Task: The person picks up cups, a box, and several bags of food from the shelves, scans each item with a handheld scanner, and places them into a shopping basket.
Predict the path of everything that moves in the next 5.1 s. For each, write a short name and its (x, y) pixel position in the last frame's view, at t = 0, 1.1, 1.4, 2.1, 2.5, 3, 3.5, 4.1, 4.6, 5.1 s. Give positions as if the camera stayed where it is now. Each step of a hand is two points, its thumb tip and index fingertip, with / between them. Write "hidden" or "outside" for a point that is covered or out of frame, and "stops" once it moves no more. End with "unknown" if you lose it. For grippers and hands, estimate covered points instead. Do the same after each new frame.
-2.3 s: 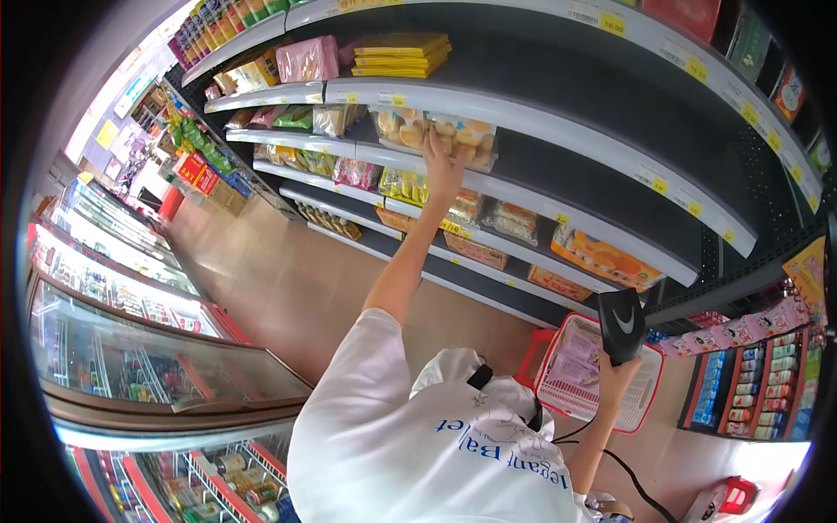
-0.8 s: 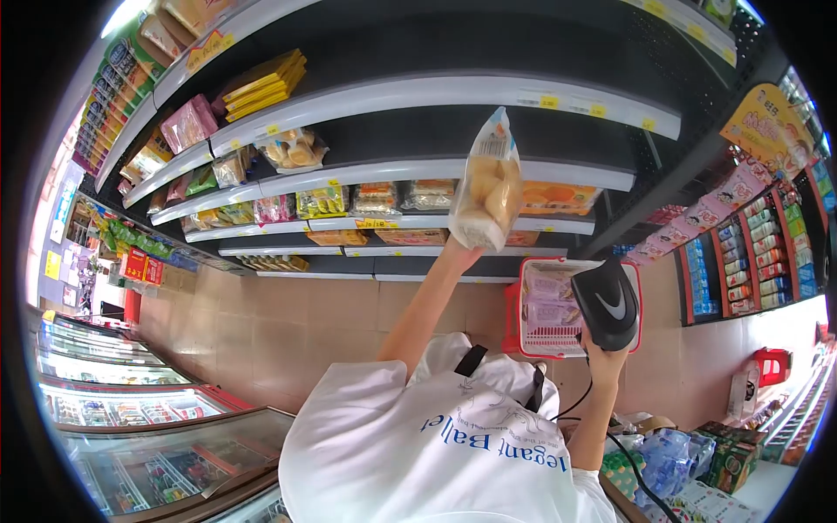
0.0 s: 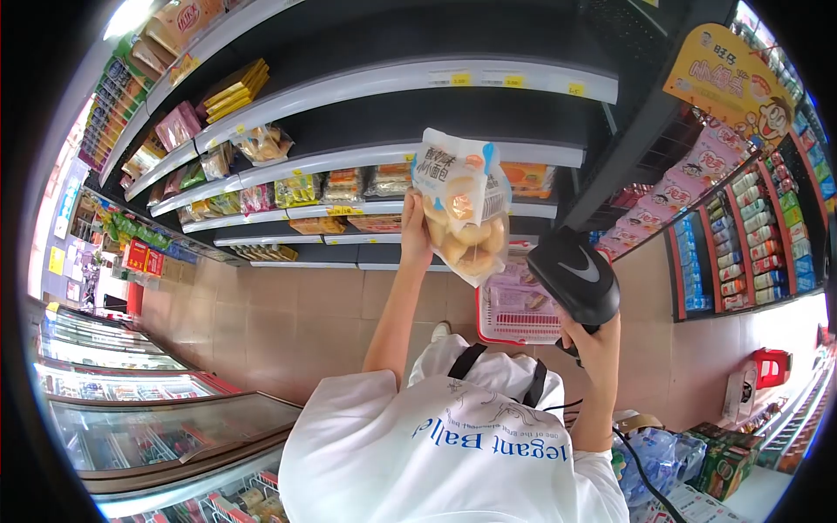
black handheld barcode scanner: (575, 280) (618, 310) (620, 310) (638, 301) (651, 293) (660, 275) (640, 268) (645, 262) (626, 289) (652, 284)
clear bag of mini bread rolls: (463, 207) (494, 225) (499, 230) (490, 214) (488, 197) (563, 217) (600, 264) (573, 255) (531, 212) (528, 215)
left hand: (419, 196)/(426, 190) (441, 221)/(448, 210) (445, 224)/(451, 213) (495, 239)/(510, 207) (477, 218)/(494, 200) (518, 237)/(517, 240) (571, 267)/(559, 234) (547, 264)/(564, 257) (511, 235)/(491, 209) (508, 240)/(489, 215)
right hand: (561, 314)/(568, 306) (601, 342)/(603, 331) (605, 340)/(607, 331) (620, 327)/(627, 308) (631, 320)/(638, 301) (628, 292)/(638, 268) (616, 274)/(615, 266) (627, 274)/(630, 267) (609, 315)/(614, 304) (670, 304)/(637, 302)

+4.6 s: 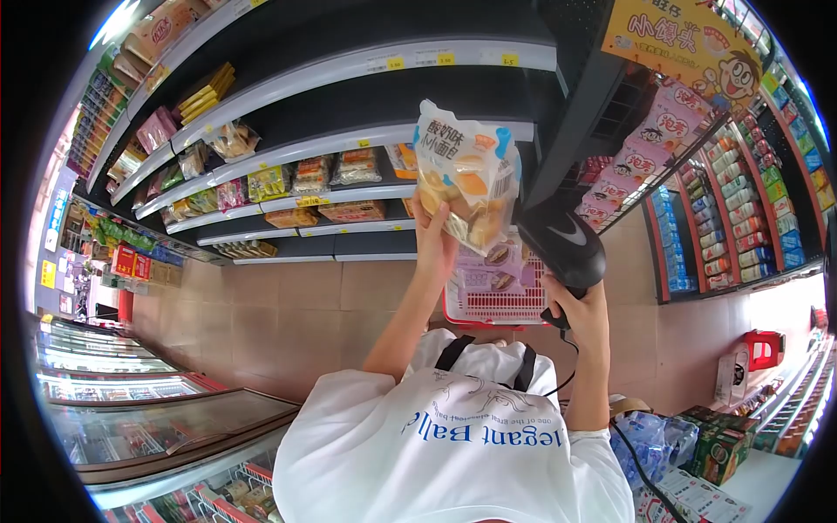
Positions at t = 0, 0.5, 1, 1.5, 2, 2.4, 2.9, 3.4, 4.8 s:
black handheld barcode scanner: (565, 248) (591, 241) (579, 233) (533, 247) (517, 238) (480, 230) (455, 193) (397, 164) (333, 169)
clear bag of mini bread rolls: (467, 180) (461, 182) (448, 181) (450, 177) (443, 178) (417, 176) (329, 158) (298, 116) (292, 119)
left hand: (445, 204)/(428, 182) (440, 208)/(424, 186) (428, 210)/(414, 188) (430, 202)/(416, 179) (423, 201)/(413, 179) (395, 201)/(405, 183) (315, 182)/(315, 178) (287, 114)/(283, 109) (213, 145)/(218, 142)
right hand: (547, 277)/(553, 266) (615, 261)/(575, 261) (604, 254)/(562, 244) (531, 294)/(524, 273) (518, 285)/(514, 269) (485, 279)/(483, 264) (454, 231)/(452, 216) (387, 195)/(393, 187) (327, 193)/(335, 191)

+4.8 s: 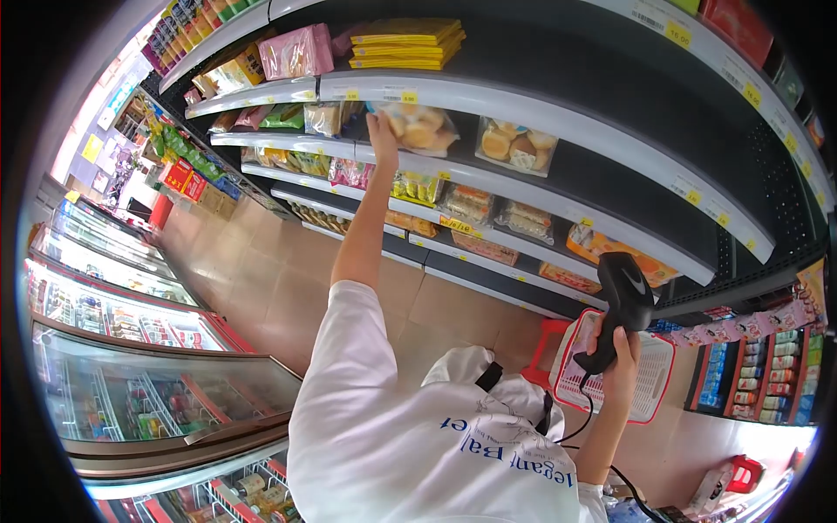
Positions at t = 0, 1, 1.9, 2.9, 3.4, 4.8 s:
black handheld barcode scanner: (625, 295) (540, 290) (597, 302) (704, 387) (717, 407) (681, 384)
clear bag of mini bread rolls: (417, 129) (467, 212) (400, 145) (412, 122) (438, 126) (438, 126)
pink-purple pastry packet: (610, 350) (610, 350) (610, 350) (610, 350) (610, 350) (647, 327)
left hand: (378, 112)/(383, 110) (430, 193)/(442, 184) (371, 118)/(371, 125) (378, 107)/(378, 108) (565, 307)/(569, 296) (634, 329)/(631, 329)
right hand: (620, 327)/(608, 313) (528, 333)/(531, 326) (580, 334)/(582, 323) (683, 391)/(694, 376) (701, 409)/(707, 400) (675, 416)/(685, 394)

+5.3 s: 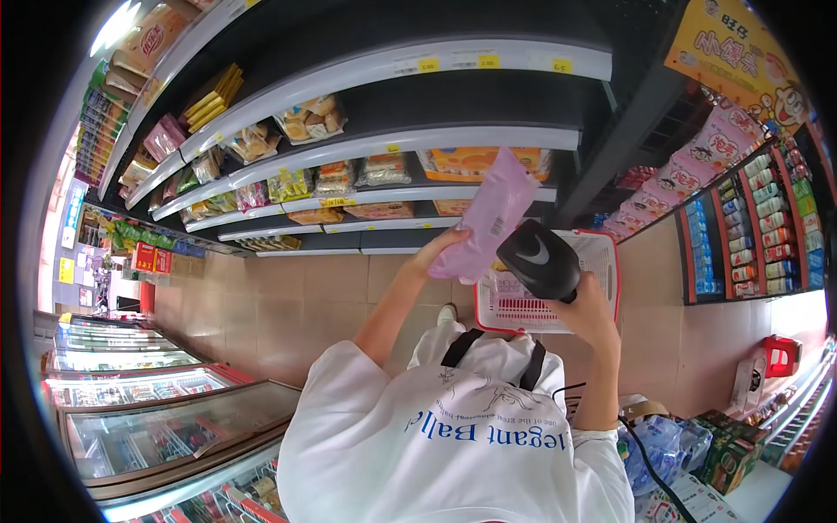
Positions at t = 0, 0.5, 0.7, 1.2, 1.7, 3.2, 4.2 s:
black handheld barcode scanner: (540, 263) (624, 285) (656, 309) (667, 302) (697, 254) (691, 260) (671, 255)
pink-purple pastry packet: (487, 218) (527, 247) (531, 261) (523, 263) stops
left hand: (466, 230)/(482, 226) (515, 275)/(516, 238) (517, 272)/(530, 246) (512, 279)/(518, 253) (494, 284)/(494, 285) (540, 280)/(544, 282) (514, 351)/(517, 353)
right hand: (539, 304)/(561, 279) (608, 310)/(617, 303) (636, 328)/(640, 327) (648, 316)/(653, 315) (682, 284)/(680, 256) (682, 290)/(671, 263) (661, 288)/(654, 264)

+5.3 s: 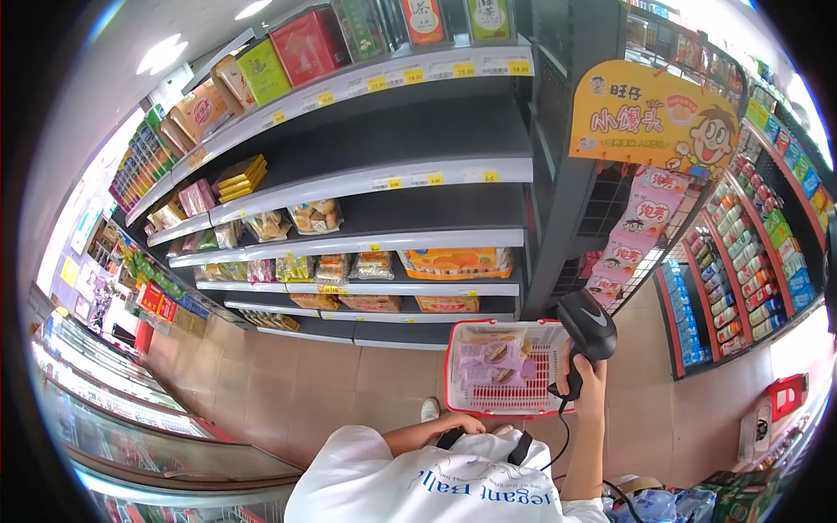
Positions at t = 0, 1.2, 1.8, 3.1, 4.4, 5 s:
black handheld barcode scanner: (586, 329) (545, 352) (476, 327) (399, 310) (444, 264) (444, 274)
clear bag of mini bread rolls: (315, 217) (315, 217) (322, 217) (336, 271) (308, 219) (308, 214)
left hand: (476, 434)/(481, 437) (398, 319)/(398, 316) (297, 207)/(296, 208) (314, 275)/(317, 263) (286, 209)/(290, 212) (291, 207)/(289, 202)
right hand: (577, 355)/(573, 340) (537, 379)/(550, 355) (463, 356)/(485, 336) (393, 338)/(394, 322) (464, 277)/(440, 284) (435, 295)/(432, 290)

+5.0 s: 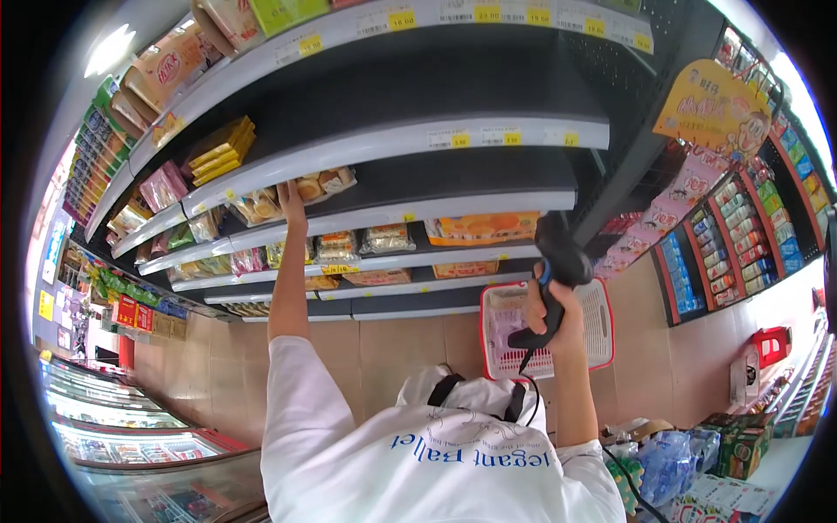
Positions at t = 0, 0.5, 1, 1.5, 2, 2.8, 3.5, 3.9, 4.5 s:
black handheld barcode scanner: (560, 255) (605, 287) (681, 294) (642, 302) (668, 298) (658, 284) (652, 275) (643, 270) (636, 266)
clear bag of mini bread rolls: (323, 184) (330, 184) (353, 180) stops
left hand: (290, 178)/(284, 172) (290, 193)/(280, 188) (512, 400)/(512, 397) (538, 412)/(537, 412) (502, 463)/(500, 460) (554, 412)/(551, 402) (548, 399)/(546, 395) (512, 448)/(503, 437) (487, 447)/(483, 445)
right hand: (555, 281)/(540, 273) (592, 310)/(592, 301) (673, 311)/(671, 303) (638, 321)/(638, 314) (661, 314)/(661, 310) (653, 302)/(652, 297) (649, 292)/(646, 289) (640, 286)/(639, 285) (633, 283)/(632, 279)

